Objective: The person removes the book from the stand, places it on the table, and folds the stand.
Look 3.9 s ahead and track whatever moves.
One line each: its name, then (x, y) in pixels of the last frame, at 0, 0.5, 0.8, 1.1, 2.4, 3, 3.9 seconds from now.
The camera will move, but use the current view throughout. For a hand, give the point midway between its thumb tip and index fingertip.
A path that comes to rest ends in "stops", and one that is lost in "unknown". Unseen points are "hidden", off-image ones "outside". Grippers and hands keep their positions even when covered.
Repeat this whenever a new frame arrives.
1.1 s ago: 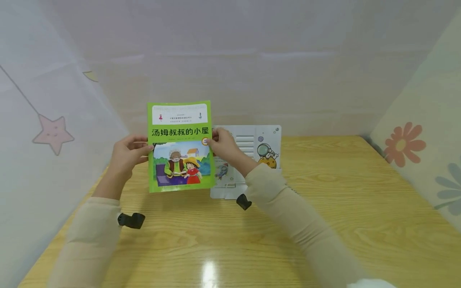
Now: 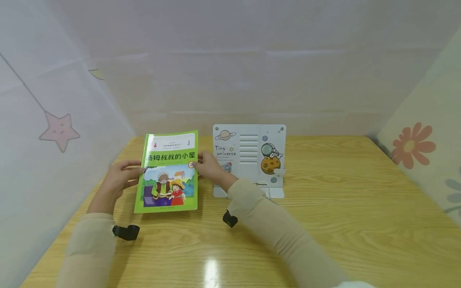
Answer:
green picture book: (169, 171) (167, 177) (167, 180) (167, 182) stops
left hand: (147, 166) (147, 171) (148, 174) (149, 176) (148, 178) (145, 166) (173, 151)
right hand: (196, 161) (193, 169) (193, 172) (193, 174) (195, 179) (195, 172) (204, 156)

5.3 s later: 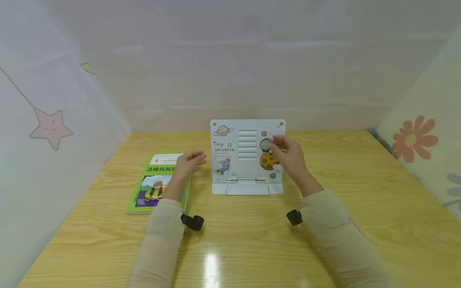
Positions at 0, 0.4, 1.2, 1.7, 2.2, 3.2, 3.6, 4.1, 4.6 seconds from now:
left hand: (208, 154) (211, 157) (225, 161) (226, 162) (226, 162) (223, 162) (223, 163) (223, 165) (225, 171)
right hand: (276, 142) (290, 144) (281, 161) (280, 163) (280, 163) (282, 162) stops

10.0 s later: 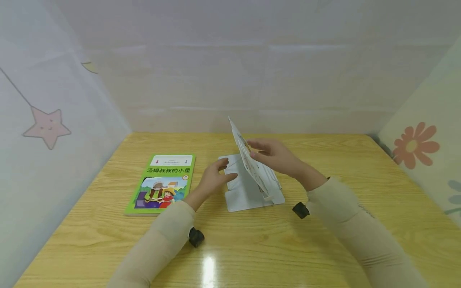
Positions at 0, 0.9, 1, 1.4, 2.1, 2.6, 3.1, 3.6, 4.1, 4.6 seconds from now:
white folding book stand with space cartoons: (250, 170) (247, 169) (247, 170) (247, 170) (254, 170) (260, 169) (263, 169) (263, 168) (261, 169) (257, 170)
left hand: (237, 166) (238, 176) stops
right hand: (253, 148) (254, 174) (254, 175) (255, 174) (269, 170) (282, 168) (287, 167) (287, 166) (284, 167) (275, 168)

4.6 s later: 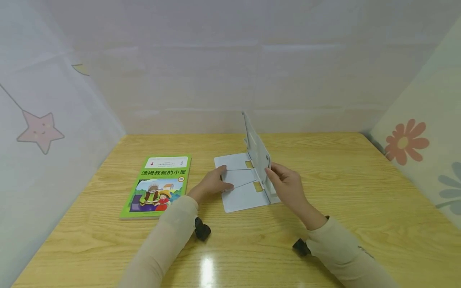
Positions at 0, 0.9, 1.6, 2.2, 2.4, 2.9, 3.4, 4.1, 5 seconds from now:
white folding book stand with space cartoons: (253, 170) (245, 170) (243, 168) (240, 171) (239, 172) (238, 176) (237, 179) stops
left hand: (235, 175) (245, 137) (226, 150) (214, 162) (212, 165) (208, 174) (207, 180) (206, 187) (205, 189)
right hand: (271, 167) (256, 171) (240, 180) (230, 190) (228, 194) (224, 203) (224, 207) (226, 210) (234, 202)

